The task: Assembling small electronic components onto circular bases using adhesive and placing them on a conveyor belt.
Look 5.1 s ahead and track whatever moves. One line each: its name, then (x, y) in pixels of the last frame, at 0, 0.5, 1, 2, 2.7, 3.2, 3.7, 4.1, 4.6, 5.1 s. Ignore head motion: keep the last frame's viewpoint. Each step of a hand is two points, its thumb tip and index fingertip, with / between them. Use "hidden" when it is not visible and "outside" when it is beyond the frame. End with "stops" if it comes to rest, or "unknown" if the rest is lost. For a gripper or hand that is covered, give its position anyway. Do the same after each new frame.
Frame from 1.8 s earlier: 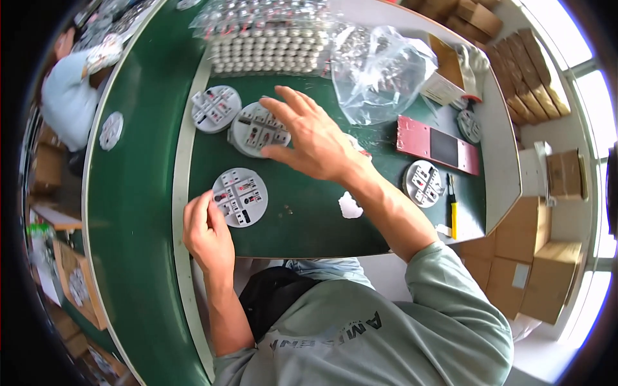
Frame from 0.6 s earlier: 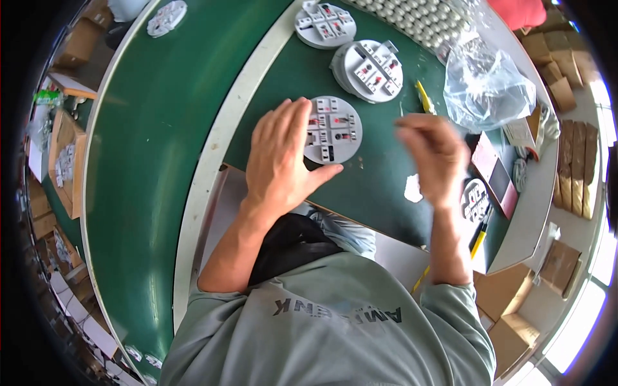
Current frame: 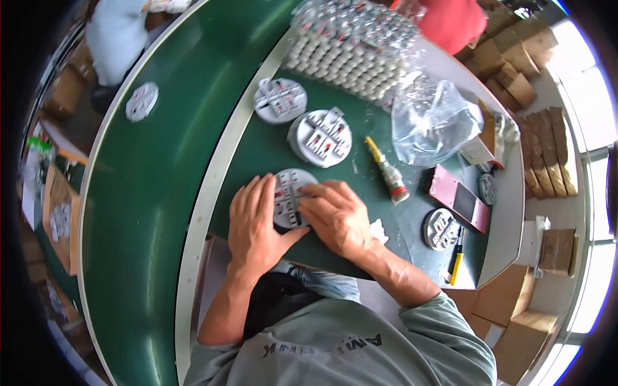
glue tube with yellow nozzle: (388, 172) (388, 172) (388, 172) (388, 172) (388, 172) (388, 172) (388, 172) (386, 164) (316, 204) (350, 190)
small component with red wires: hidden hidden (408, 28) (376, 120) (298, 215) (292, 214) (287, 213) (292, 209) stops
right hand: (311, 211)/(307, 199) (430, 25)/(431, 23) (412, 24)/(419, 22) (379, 137)/(378, 122) (302, 230)/(295, 217) (292, 222)/(286, 214) (296, 224)/(292, 217) (384, 184)/(386, 163) (287, 222)/(292, 200) (308, 212)/(317, 197)

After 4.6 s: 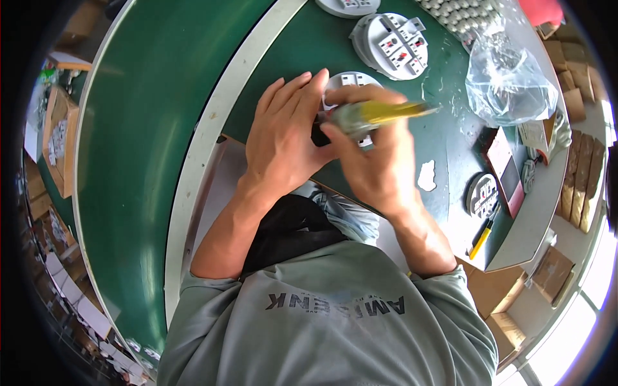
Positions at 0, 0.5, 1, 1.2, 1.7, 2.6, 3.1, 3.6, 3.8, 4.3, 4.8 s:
round gray socket base: (351, 102) (346, 108) (353, 115) (355, 113) (354, 111) (364, 103) (351, 95) (342, 130) stops
glue tube with yellow nozzle: (369, 115) (416, 110) (460, 119) (456, 124) stops
left hand: (338, 142)/(325, 75) (333, 146)/(327, 80) (338, 154)/(332, 84) (343, 151)/(332, 83) (345, 150)/(337, 81) (353, 149)/(356, 70) (343, 92)/(330, 96) (316, 86)/(314, 126) (321, 85)/(318, 128) (319, 85)/(315, 128) (316, 85)/(311, 127)
right hand: (334, 126)/(354, 93) (368, 119)/(389, 99) (423, 128)/(444, 111) (447, 132)/(464, 120) (370, 125)/(374, 118) (529, 97)/(529, 87) (490, 53)/(496, 52) (496, 59)/(500, 56) (495, 59)/(500, 58) (497, 50)/(501, 53) (498, 53)/(497, 56)

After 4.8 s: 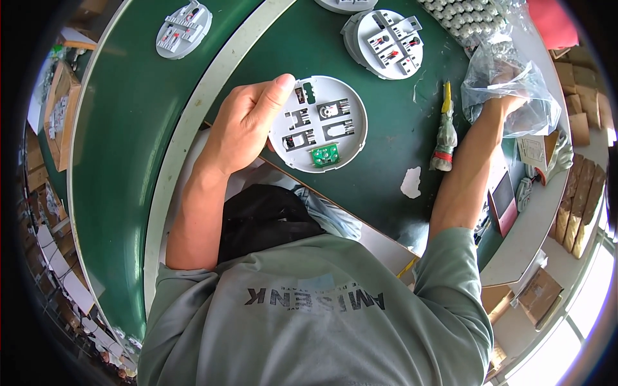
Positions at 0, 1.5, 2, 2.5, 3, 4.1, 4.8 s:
round gray socket base: (318, 124) (259, 84) (150, 2) stops
round gray socket base: (183, 31) (183, 31) (183, 31) (242, 98) (324, 106) (331, 72) (321, 100)
left hand: (287, 75)/(284, 118) (218, 52)/(236, 83) (147, 44)/(146, 36) (208, 78)/(199, 81) (287, 99)/(286, 93) (280, 82)/(282, 75) (289, 100)/(286, 92)
right hand: (504, 63)/(503, 67) (527, 94)/(527, 88) (518, 83)/(520, 81) (548, 102)/(550, 98) (338, 129)/(340, 117) unknown

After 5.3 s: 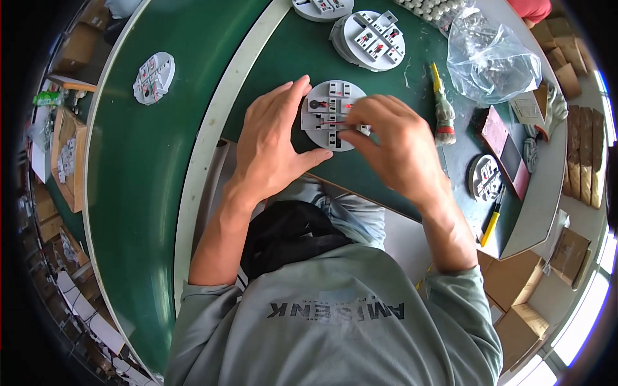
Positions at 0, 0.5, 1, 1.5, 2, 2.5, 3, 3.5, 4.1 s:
round gray socket base: (335, 116) (319, 111) (337, 110) (324, 110) (322, 116) (333, 110) (334, 146) (352, 130) (354, 100)
glue tube with yellow nozzle: (442, 105) (442, 105) (442, 105) (368, 116) (436, 121) (388, 132) (375, 111) (435, 97) (442, 97)
small component with red wires: (348, 126) (308, 129) (324, 126) (324, 126) (324, 126) (324, 126) hidden hidden hidden
left hand: (320, 151)/(310, 79) (318, 152)/(305, 81) (324, 152)/(313, 83) (328, 150)/(312, 90) (322, 149)/(312, 94) (325, 147)/(314, 90) (342, 155)/(329, 98) (343, 150)/(332, 91) (345, 144)/(338, 83)
right hand: (357, 135)/(361, 118) (324, 144)/(314, 128) (440, 113)/(452, 98) (324, 132)/(335, 98) (377, 120)/(408, 96) (348, 123)/(367, 107) (342, 128)/(355, 106) (419, 114)/(436, 96) (362, 122)/(361, 110)

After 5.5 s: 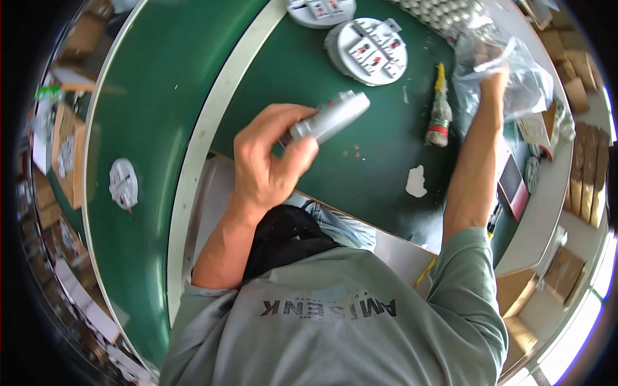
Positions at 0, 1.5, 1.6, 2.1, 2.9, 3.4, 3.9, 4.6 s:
round gray socket base: (328, 119) (299, 164) (300, 163) (305, 152) (305, 152) (296, 160) (87, 120) hidden
left hand: (329, 143)/(308, 113) (285, 114)/(291, 137) (286, 114)/(292, 136) (286, 107)/(293, 127) (286, 106)/(295, 127) (278, 113)/(289, 130) (114, 128)/(108, 124) outside
right hand: (474, 43)/(482, 43) (494, 52)/(489, 50) (494, 51)/(489, 50) (489, 51)/(485, 49) (489, 51)/(485, 48) (486, 50)/(482, 48) (496, 50)/(497, 48) (503, 38)/(495, 31)

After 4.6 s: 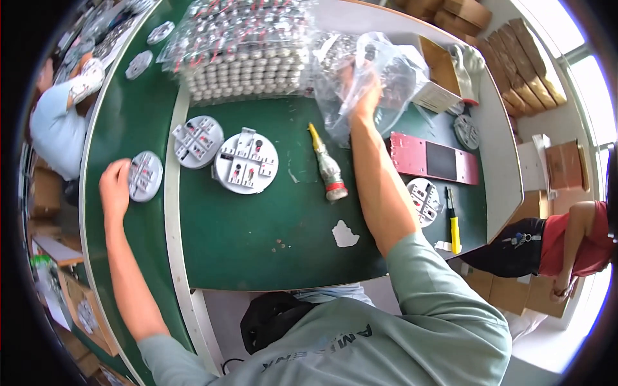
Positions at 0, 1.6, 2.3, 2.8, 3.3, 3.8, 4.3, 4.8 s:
round gray socket base: (144, 177) (239, 269) (236, 266) (224, 260) (235, 279) (237, 276) (241, 270) (243, 273)
small component with red wires: hidden hidden outside (290, 214) (290, 259) (240, 287) (241, 284) (240, 282)
left hand: (124, 165)/(125, 164) (222, 266)/(218, 263) (217, 266)/(214, 262) (211, 264)/(205, 254) (248, 294)/(208, 269) (255, 294)/(211, 269) (258, 291)/(215, 265) (257, 291)/(218, 267)
right hand: (365, 63)/(356, 61) (296, 28)/(298, 18) (282, 2)/outside (288, 224)/(295, 208) (287, 275)/(288, 264) (242, 296)/(234, 290) (245, 293)/(236, 288) (303, 212)/(314, 194)

